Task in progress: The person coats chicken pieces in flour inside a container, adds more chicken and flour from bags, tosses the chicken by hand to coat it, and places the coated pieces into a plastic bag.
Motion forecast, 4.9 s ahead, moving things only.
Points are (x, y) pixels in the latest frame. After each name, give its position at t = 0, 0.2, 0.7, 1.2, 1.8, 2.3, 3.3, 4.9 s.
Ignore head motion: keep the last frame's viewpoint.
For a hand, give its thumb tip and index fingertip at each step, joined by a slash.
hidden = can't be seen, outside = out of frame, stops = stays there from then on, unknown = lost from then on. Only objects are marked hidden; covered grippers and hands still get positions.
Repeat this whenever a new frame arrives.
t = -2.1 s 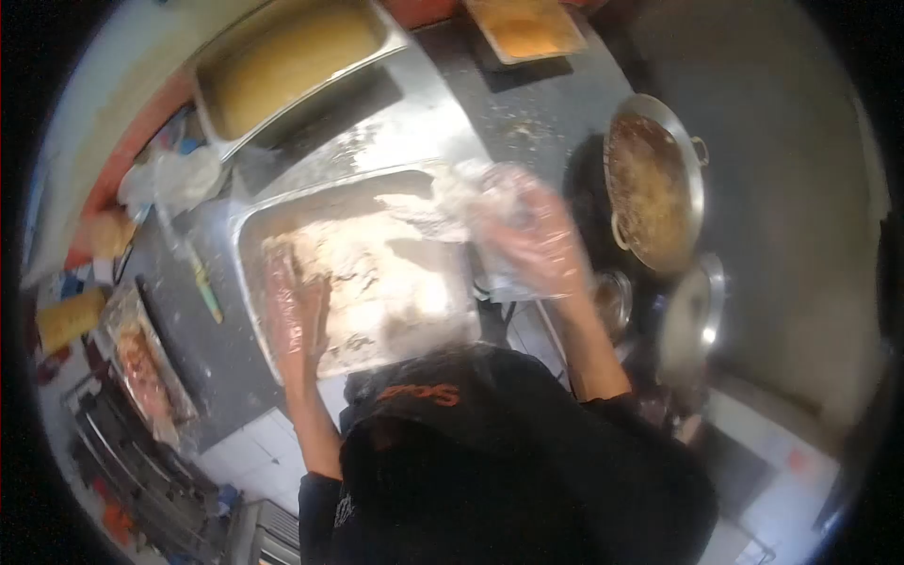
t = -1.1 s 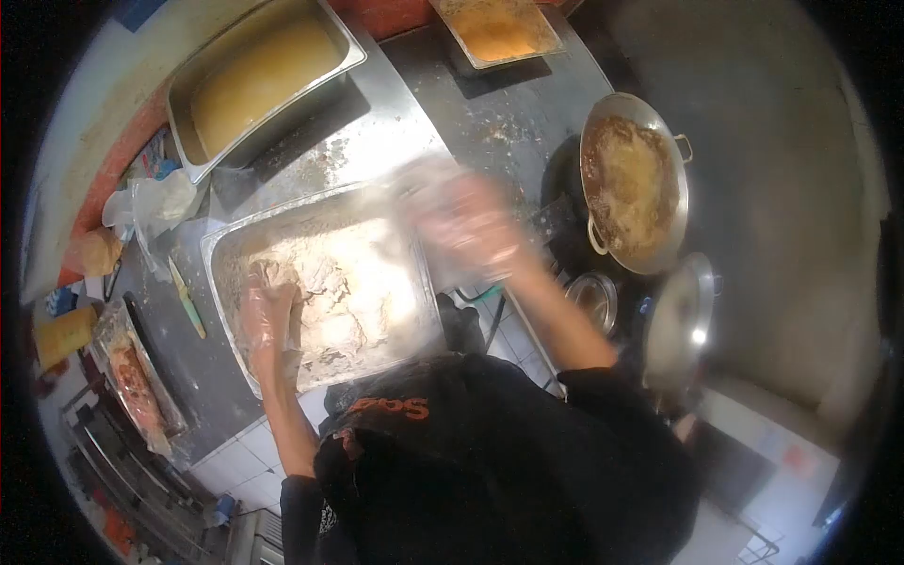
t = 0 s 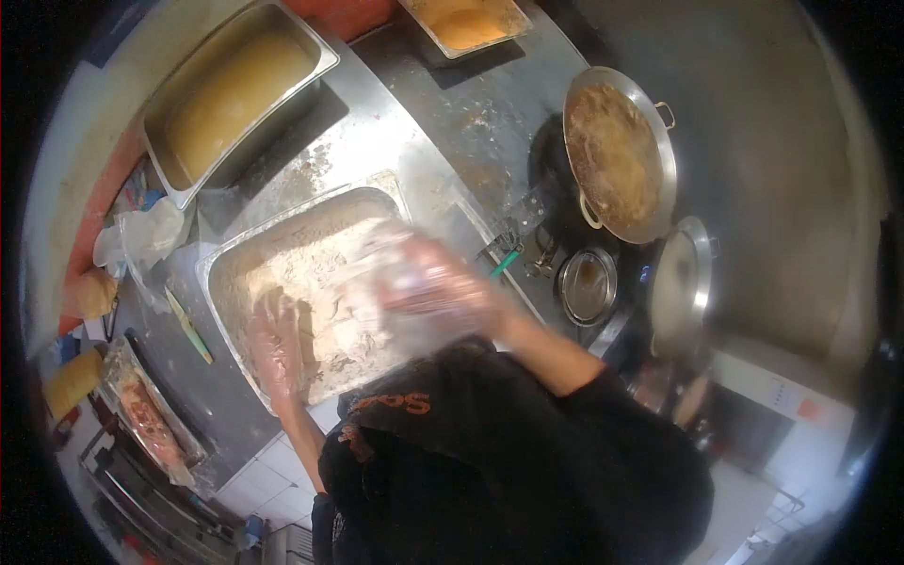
flour-coated chicken piece: (362, 290) (550, 201) hidden hidden hidden hidden hidden hidden
flour-coated chicken piece: (325, 278) (325, 278) (325, 278) (319, 263) (461, 246) (658, 177) hidden hidden
flour-coated chicken piece: hidden hidden (376, 320) (376, 320) (376, 320) (376, 320) (342, 328) hidden
left hand: (291, 307)/(274, 290) (320, 313)/(292, 291) (321, 317)/(294, 294) (325, 326)/(308, 303) (328, 356)/(299, 312) (316, 358)/(296, 343) (294, 345)/(291, 339) (319, 359)/(305, 331)
right hand: (396, 283)/(378, 251) (609, 192)/(610, 160) (611, 164)/(620, 149) (318, 265)/(323, 266) (483, 254)/(480, 203) (662, 164)/(659, 160) (333, 341)/(335, 322) (520, 235)/(509, 198)

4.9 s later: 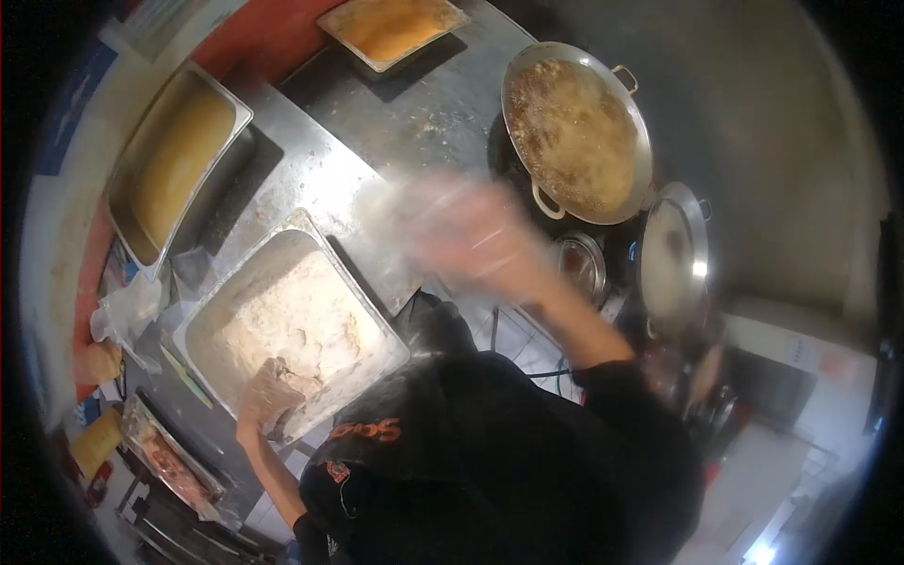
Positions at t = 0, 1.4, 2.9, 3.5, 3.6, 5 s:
flour-coated chicken piece: (302, 362) (545, 110) hidden hidden hidden hidden
left hand: (297, 395)/(282, 370) (321, 365)/(290, 341) (315, 374)/(294, 366) (293, 378)/(280, 364) (281, 380)/(270, 365) (276, 372)/(257, 367)
right hand: (434, 259)/(406, 226) (553, 91)/(562, 85) (580, 166)/(594, 163) (301, 360)/(286, 348) (296, 369)/(278, 359) (638, 49)/(644, 51)

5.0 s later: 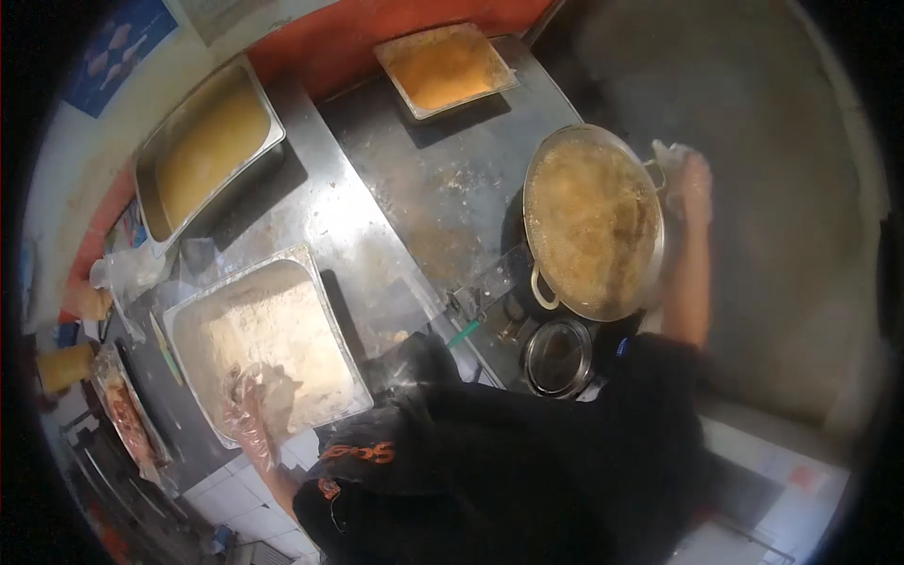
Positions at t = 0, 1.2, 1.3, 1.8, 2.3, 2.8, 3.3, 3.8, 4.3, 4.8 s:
clear plastic bag of raw chicken: (127, 421) (127, 421) (127, 421) (127, 421) (127, 421) (133, 431) (106, 436) (120, 432) (132, 429) (142, 433)
right hand: (670, 152)/(677, 154) (242, 409)/(249, 379) (233, 412)/(240, 379) (216, 433)/(222, 395) (198, 400)/(184, 367) (130, 475)/(125, 453) (89, 455)/(87, 448) (92, 438)/(89, 426) (111, 449)/(108, 431) (113, 423)/(114, 421)

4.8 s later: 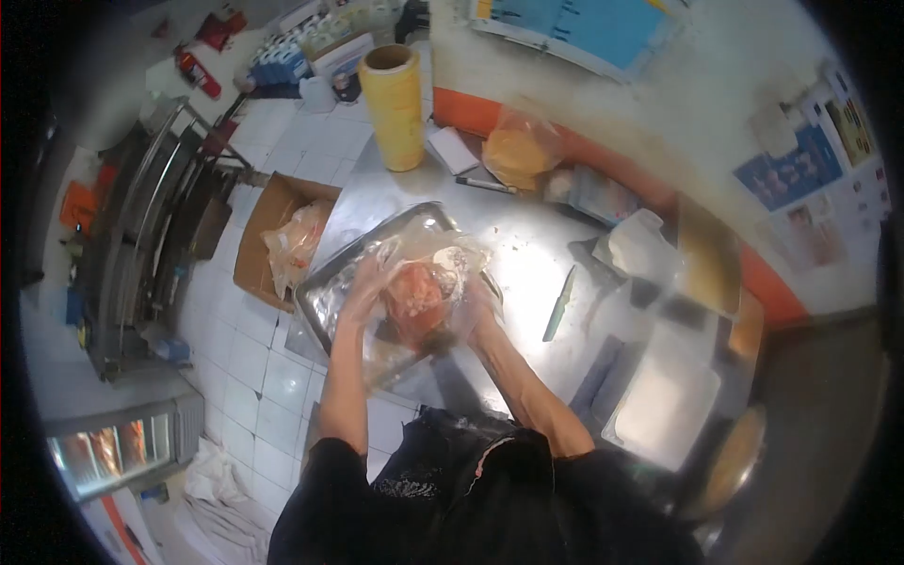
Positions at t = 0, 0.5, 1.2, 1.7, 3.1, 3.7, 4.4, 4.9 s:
clear plastic bag of raw chicken: (420, 297) (415, 319) (643, 462) (659, 451) (666, 440) (680, 442) (686, 430) (699, 442)
pile of raw chicken pieces: hidden hidden hidden hidden (667, 384) (654, 399) stops
left hand: (400, 265)/(398, 239) (416, 324)/(408, 297) (679, 421)/(687, 440) (680, 448)/(679, 452) (688, 424)/(687, 424) (696, 431)/(698, 438) (696, 448)/(694, 448) (695, 465)/(697, 466)
right hand: (464, 267)/(444, 259) (510, 337)/(498, 315) (704, 433)/(701, 420) (702, 427)/(707, 419) (694, 431)/(690, 430) (714, 425)/(711, 418) (708, 449)/(707, 446) (739, 439)/(738, 434)

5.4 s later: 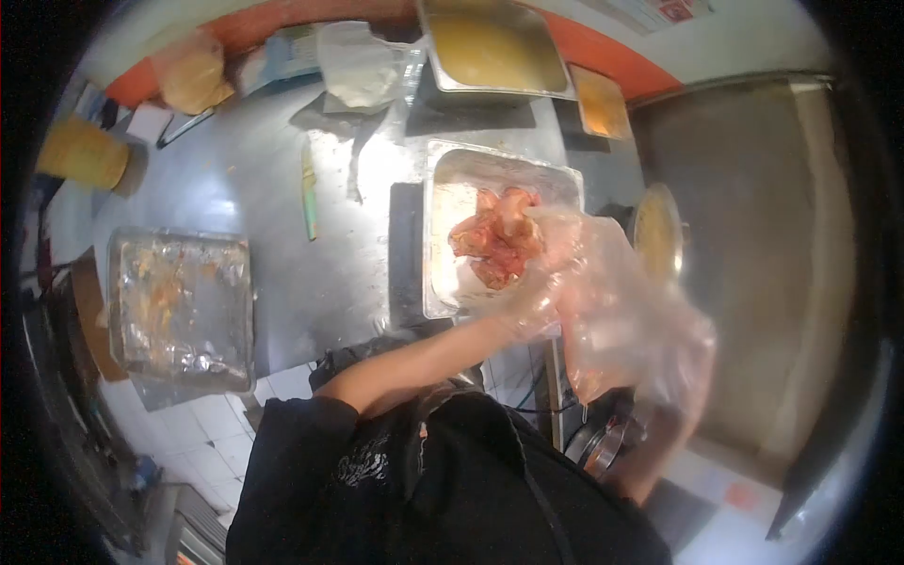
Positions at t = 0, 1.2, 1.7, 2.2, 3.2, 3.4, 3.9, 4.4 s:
clear plastic bag of raw chicken: (600, 311) (82, 324) hidden hidden hidden hidden hidden hidden
pile of raw chicken pieces: (496, 236) (496, 236) (496, 236) (507, 233) (489, 253) (509, 238) (498, 251) (493, 252)
left hand: (576, 264)/(590, 256) (117, 311)/(112, 298) (391, 110)/(375, 88) (486, 186)/(466, 191) (449, 228)/(440, 221) (447, 224)/(446, 230) (473, 216)/(463, 226) (493, 209)/(488, 206)
right hand: (669, 297)/(667, 285) (569, 247)/(596, 219) (567, 253)/(580, 236) (532, 217)/(533, 197) (509, 225)/(493, 211) (523, 182)/(508, 191) (515, 212)/(500, 215) (509, 229)/(499, 226)

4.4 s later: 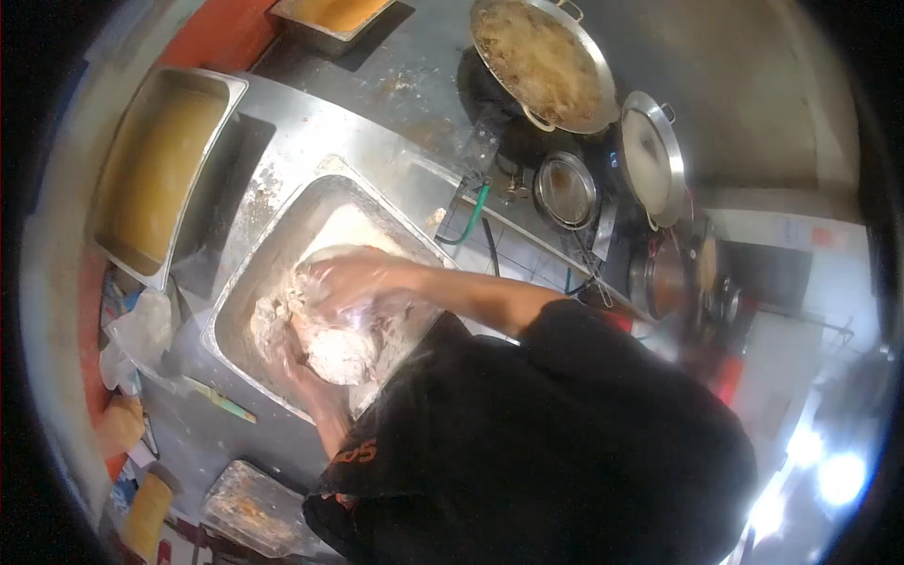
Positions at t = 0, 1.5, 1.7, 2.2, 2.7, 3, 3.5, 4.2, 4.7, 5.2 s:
pile of raw chicken pieces: (332, 332) (312, 323) (320, 328) (316, 332) (315, 308) (311, 314) (326, 311) (336, 298) (335, 293) (302, 308)
left hand: (276, 338)/(282, 315) (285, 344)/(294, 325) (298, 342)/(305, 328) (277, 370)/(292, 352) (323, 364)/(294, 338) (279, 386)/(245, 368) (264, 316)/(269, 297) (304, 314)/(288, 311) (294, 310)/(283, 301) (266, 341)/(255, 320)
right hand: (319, 303)/(321, 289) (345, 321)/(317, 275) (330, 305)/(318, 272) (329, 298)/(306, 276) (350, 331)/(315, 289) (312, 324)/(304, 301) (275, 296)/(279, 276) (342, 314)/(339, 286) (361, 269)/(366, 260) (361, 330)/(337, 286)

